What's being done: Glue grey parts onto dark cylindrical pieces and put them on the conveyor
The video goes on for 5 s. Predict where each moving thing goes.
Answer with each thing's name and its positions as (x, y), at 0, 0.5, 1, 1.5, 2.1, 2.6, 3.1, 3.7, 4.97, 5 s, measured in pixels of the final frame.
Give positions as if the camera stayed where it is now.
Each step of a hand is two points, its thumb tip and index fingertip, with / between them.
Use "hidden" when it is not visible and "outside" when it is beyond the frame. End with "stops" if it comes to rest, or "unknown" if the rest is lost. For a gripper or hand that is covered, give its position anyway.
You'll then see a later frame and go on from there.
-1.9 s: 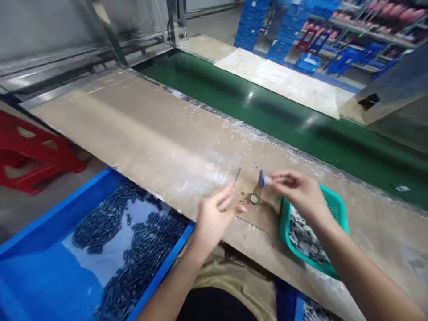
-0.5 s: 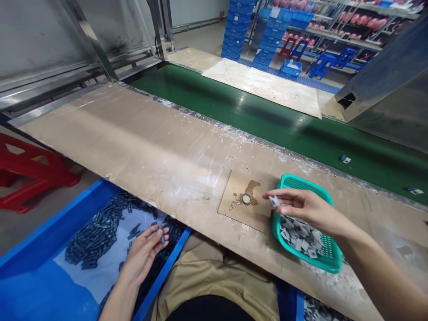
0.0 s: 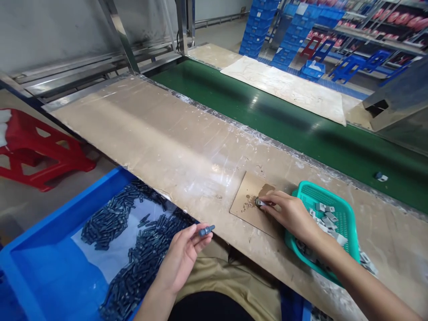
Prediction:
small grey part: (260, 203) (269, 224) (261, 214) (388, 170) stops
dark cylindrical piece: (206, 231) (251, 219) (255, 209) (383, 167) stops
small grey part: hidden hidden hidden hidden (327, 203) (291, 200) (260, 203) (269, 227) (356, 152) (356, 152)
dark cylindrical piece: hidden hidden hidden hidden (153, 222) (145, 231) (190, 231) (258, 222) (353, 154) (353, 154)
left hand: (201, 226)/(204, 223) (259, 227)/(252, 210) (259, 216)/(258, 203) (142, 197)/(133, 190) (153, 225)/(154, 221) (144, 228)/(147, 222) (193, 232)/(192, 226) (260, 228)/(257, 220) (173, 210)/(174, 207) (173, 211)/(173, 208)
right hand: (263, 204)/(259, 202) (269, 232)/(269, 222) (259, 217)/(256, 211) (353, 171)/(351, 173) (323, 205)/(320, 200) (286, 202)/(281, 193) (262, 204)/(259, 201) (272, 233)/(269, 225) (319, 203)/(319, 201) (320, 202)/(320, 201)

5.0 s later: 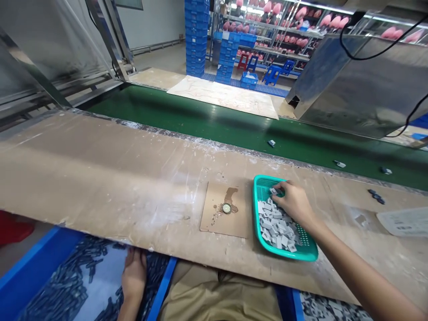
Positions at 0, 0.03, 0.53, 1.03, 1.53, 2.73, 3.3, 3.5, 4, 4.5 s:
small grey part: (274, 191) (274, 191) (237, 211) (199, 223) (125, 283) (264, 152) (275, 164) stops
dark cylindrical piece: hidden hidden (125, 264) (134, 293) (120, 283) (261, 150) (272, 165) stops
small grey part: hidden hidden hidden hidden hidden hidden (270, 192) (267, 197) (229, 212) (207, 223)
dark cylindrical piece: hidden hidden hidden hidden hidden hidden hidden (128, 257) (127, 260) (127, 304)
left hand: (145, 252)/(146, 248) (145, 253)/(146, 250) (129, 266)/(128, 261) (151, 289)/(145, 288) (207, 252)/(204, 232) unknown
right hand: (274, 193)/(273, 191) (274, 193)/(274, 191) (259, 200)/(249, 197) (226, 212)/(225, 210) (227, 235)/(231, 229) (271, 148)/(274, 150) (267, 191)/(266, 192) (270, 195)/(267, 193) (243, 206)/(242, 196) (230, 213)/(224, 205)

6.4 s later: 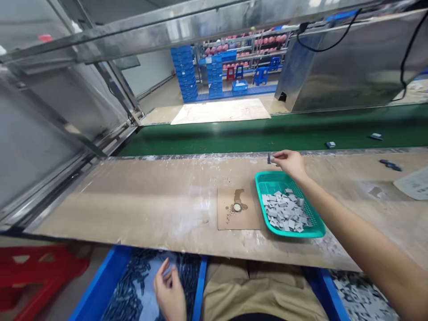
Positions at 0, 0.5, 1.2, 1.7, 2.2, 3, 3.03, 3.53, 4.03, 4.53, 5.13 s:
small grey part: (273, 159) (274, 143) stops
dark cylindrical piece: (269, 159) (276, 145) stops
small grey part: hidden hidden (275, 187) (275, 180) (224, 194) (214, 197) (213, 197) (246, 168) (280, 143) stops
dark cylindrical piece: hidden hidden (166, 275) (181, 263) (189, 240) (203, 194) (204, 194) (242, 168) (277, 142) stops
small grey part: hidden hidden hidden hidden hidden hidden hidden hidden hidden (270, 186) (233, 194)
dark cylindrical piece: hidden hidden hidden hidden hidden hidden hidden hidden hidden (179, 272) (192, 239)
right hand: (272, 161)/(273, 160) (277, 172)/(278, 174) (279, 196)/(277, 197) (274, 193)/(272, 191) (240, 206)/(233, 206) (238, 220)/(235, 212) (238, 220)/(235, 213) (255, 175)/(255, 171) (280, 185)/(277, 182) (274, 190)/(270, 190) (243, 203)/(237, 202)

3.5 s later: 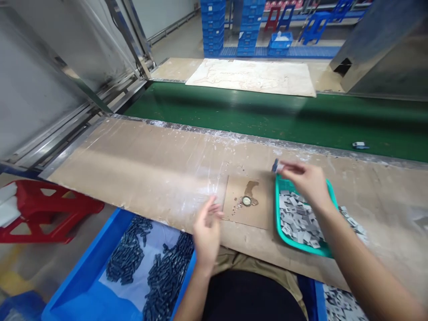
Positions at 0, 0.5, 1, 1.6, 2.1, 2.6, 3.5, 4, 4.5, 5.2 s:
small grey part: (280, 167) (359, 146) (359, 146) (359, 146) (359, 146) (359, 146) (359, 146) (359, 146) (359, 146) hidden
dark cylindrical piece: (275, 166) (355, 143) (355, 143) (355, 143) (355, 143) (355, 143) (355, 143) (355, 143) (355, 143) hidden
small grey part: hidden hidden (301, 192) (255, 199) (240, 200) (238, 218) (224, 222) (273, 169) (345, 136) (345, 136)
dark cylindrical piece: hidden hidden (176, 249) (196, 245) (200, 227) (219, 213) (221, 219) (268, 166) (346, 139) (346, 139)
left hand: (216, 210)/(212, 199) (176, 248)/(171, 240) (174, 251)/(177, 246) (194, 241)/(193, 234) (205, 227)/(207, 223) (231, 214)/(224, 199) (233, 222)/(235, 205) (201, 208)/(191, 191) (180, 251)/(174, 241) (175, 247)/(171, 243)
right hand: (280, 171)/(280, 165) (306, 189)/(303, 183) (295, 192)/(290, 189) (257, 201)/(250, 197) (248, 202)/(246, 199) (248, 216)/(248, 210) (239, 220)/(238, 211) (276, 169)/(277, 167) (298, 188)/(295, 186) (260, 201)/(253, 198)

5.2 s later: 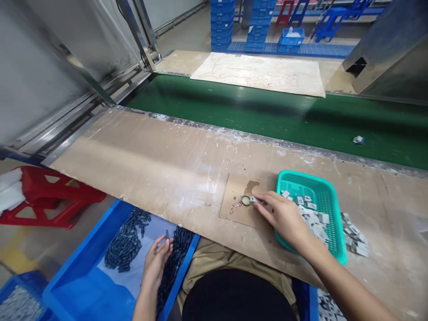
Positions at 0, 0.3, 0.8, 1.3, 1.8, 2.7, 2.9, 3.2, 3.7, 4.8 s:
small grey part: (253, 199) (243, 201) (249, 216) (249, 221) (248, 225) (294, 157) (322, 135) (419, 159) stops
dark cylindrical piece: (163, 242) (183, 238) (228, 217) (229, 217) (233, 217) (288, 155) (325, 132) (414, 159) stops
small grey part: hidden hidden hidden hidden hidden hidden hidden hidden (287, 186) (244, 202)
dark cylindrical piece: hidden hidden hidden hidden hidden hidden hidden hidden (165, 244) (193, 226)
left hand: (171, 242)/(168, 237) (186, 241)/(185, 239) (234, 220)/(240, 213) (232, 215)/(245, 219) (246, 227)/(244, 213) (196, 214)/(189, 198) (154, 223)/(145, 218) (173, 244)/(172, 236) (168, 246)/(170, 244) (201, 229)/(196, 229)
right hand: (259, 202)/(253, 199) (249, 202)/(244, 201) (254, 219)/(253, 212) (255, 227)/(255, 218) (251, 233)/(252, 225) (293, 156)/(292, 157) (327, 130)/(314, 135) (292, 187)/(293, 188) (286, 189)/(285, 184) (253, 204)/(252, 197)

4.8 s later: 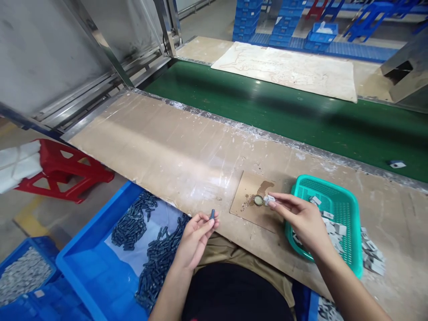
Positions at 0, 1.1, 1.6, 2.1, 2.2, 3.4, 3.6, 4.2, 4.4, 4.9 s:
small grey part: (269, 200) (303, 159) (409, 147) stops
dark cylindrical piece: (212, 216) (298, 159) (403, 145) stops
small grey part: hidden hidden hidden (322, 198) (324, 199) (263, 219) (261, 220) (339, 151) (366, 148) (366, 148)
dark cylindrical piece: hidden hidden hidden (167, 234) (167, 234) (244, 216) (250, 216) (333, 148) (361, 144) (361, 144)
left hand: (213, 221)/(208, 220) (216, 200)/(211, 187) (173, 231)/(171, 224) (170, 232)/(171, 229) (171, 232)/(172, 228) (244, 215)/(243, 208) (253, 217)/(251, 210) (185, 204)/(185, 197) unknown
right hand: (271, 203)/(268, 196) (301, 163)/(302, 161) (321, 193)/(311, 189) (317, 200)/(312, 194) (316, 199)/(314, 194) (263, 223)/(263, 212) (261, 225)/(261, 215) (329, 152)/(330, 152) (356, 155)/(352, 155) (319, 204)/(311, 196)

